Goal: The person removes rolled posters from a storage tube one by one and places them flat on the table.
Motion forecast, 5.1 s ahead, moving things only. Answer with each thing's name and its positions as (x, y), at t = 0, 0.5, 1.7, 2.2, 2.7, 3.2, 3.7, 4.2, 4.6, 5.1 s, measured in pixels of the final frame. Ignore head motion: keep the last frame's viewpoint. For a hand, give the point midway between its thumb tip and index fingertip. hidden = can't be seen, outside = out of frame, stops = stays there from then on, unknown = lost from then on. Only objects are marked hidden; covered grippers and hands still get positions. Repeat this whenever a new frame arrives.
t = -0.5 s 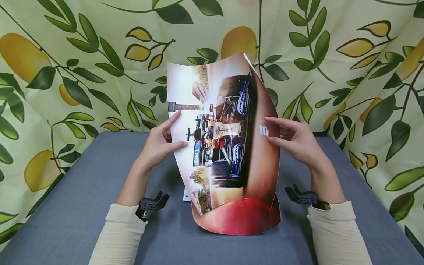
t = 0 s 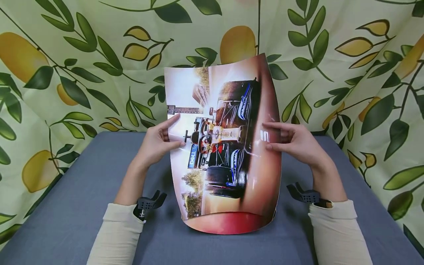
race car poster: (223, 135) (223, 136) (228, 139) (224, 144) stops
left hand: (182, 130) (178, 130) (191, 145) (190, 150) (192, 155) (197, 166) (196, 165) stops
right hand: (269, 137) (268, 136) (272, 136) (264, 150) (262, 167) (263, 168) stops

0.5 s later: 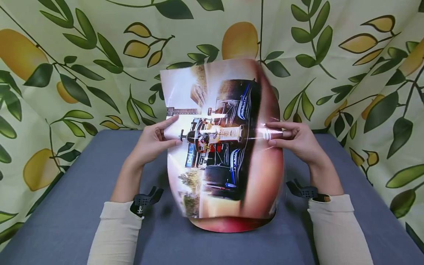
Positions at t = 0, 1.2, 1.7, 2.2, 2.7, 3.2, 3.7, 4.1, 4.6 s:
race car poster: (225, 134) (230, 137) (226, 142) stops
left hand: (180, 129) (193, 144) (191, 148) (194, 154) (199, 165) (198, 164) stops
right hand: (271, 135) (274, 134) (266, 149) (264, 165) (265, 166) (263, 168) (266, 167) (266, 169) (263, 169)

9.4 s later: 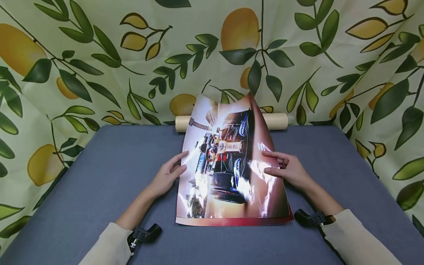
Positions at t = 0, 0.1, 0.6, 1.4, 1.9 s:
race car poster: (229, 150) (228, 151) (228, 157) (227, 165) (230, 172)
right hand: (268, 162) (268, 161) (269, 156) (268, 153) (267, 152)

